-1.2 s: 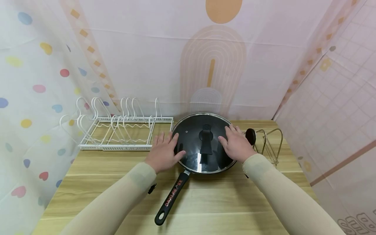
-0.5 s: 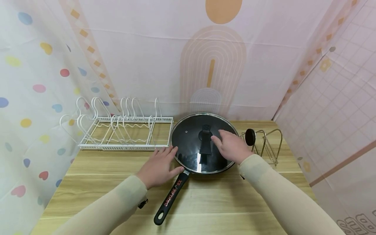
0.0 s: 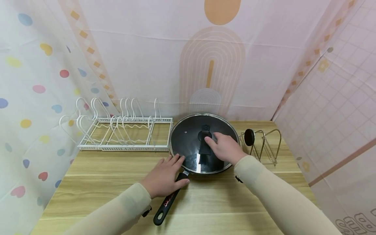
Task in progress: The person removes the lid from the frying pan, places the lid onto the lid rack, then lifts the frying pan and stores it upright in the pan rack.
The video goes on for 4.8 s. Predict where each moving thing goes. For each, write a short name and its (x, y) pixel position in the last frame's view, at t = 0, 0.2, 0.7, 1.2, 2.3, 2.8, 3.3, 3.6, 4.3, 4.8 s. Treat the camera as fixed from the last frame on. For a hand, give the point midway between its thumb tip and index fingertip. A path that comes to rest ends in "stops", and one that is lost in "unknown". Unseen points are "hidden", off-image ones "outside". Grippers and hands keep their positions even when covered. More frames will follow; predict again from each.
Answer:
glass lid with black handle: (204, 143) (204, 143) (204, 143) (204, 143) (205, 143) (205, 143) (205, 143) (206, 142) (208, 140) (209, 136)
right hand: (200, 135) (197, 135) (193, 136) (192, 135) (193, 137) (192, 137) (192, 137) (193, 137) (196, 134) (198, 130)

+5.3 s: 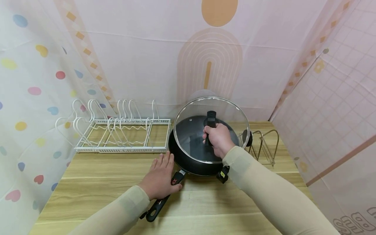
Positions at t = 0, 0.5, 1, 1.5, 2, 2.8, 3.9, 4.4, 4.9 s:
glass lid with black handle: (211, 129) (220, 125) (229, 123) (237, 121) (244, 120) (257, 118) (277, 117) (286, 116) (293, 116)
right hand: (197, 127) (206, 123) (214, 119) (220, 119) (227, 117) (239, 116) (255, 115) (262, 115) (268, 115)

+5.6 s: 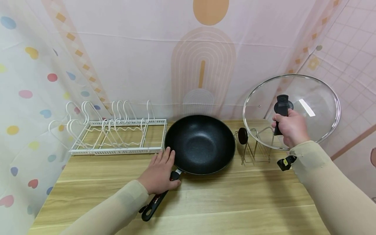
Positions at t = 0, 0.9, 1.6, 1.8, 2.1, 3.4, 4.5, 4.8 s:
glass lid with black handle: (291, 112) (290, 115) (287, 116) (286, 117) (286, 117) (283, 118) (280, 120) (280, 120)
left hand: (170, 165) (186, 153) (208, 144) (214, 143) (221, 141) (238, 141) unknown
right hand: (266, 113) (265, 116) (264, 116) (263, 117) (263, 117) (264, 118) (260, 120) (259, 121)

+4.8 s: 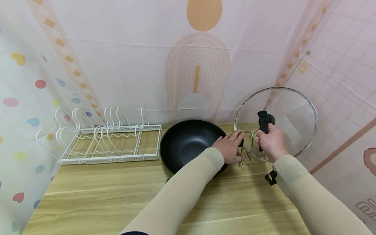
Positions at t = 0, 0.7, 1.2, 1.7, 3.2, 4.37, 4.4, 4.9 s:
glass lid with black handle: (275, 124) (274, 126) (269, 130) stops
right hand: (255, 125) (251, 129) (247, 132) (245, 134) (243, 137) stops

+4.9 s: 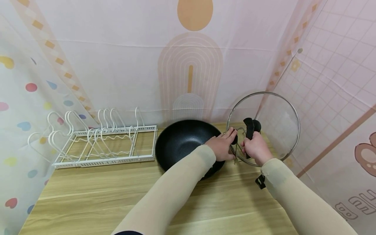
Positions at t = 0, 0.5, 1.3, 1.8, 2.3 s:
left hand: (227, 143) (225, 143) (218, 143) (211, 142) (202, 141)
right hand: (237, 136) (237, 137) (239, 136) (241, 132) (241, 129)

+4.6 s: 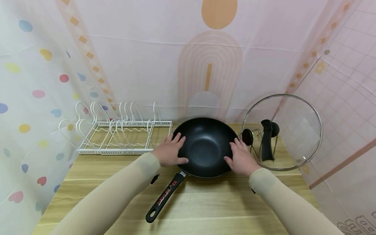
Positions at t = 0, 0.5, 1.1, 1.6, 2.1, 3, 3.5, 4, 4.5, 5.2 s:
black frying pan: (206, 148) (206, 148) (205, 148) (205, 148) (205, 146) (204, 143) (203, 142) stops

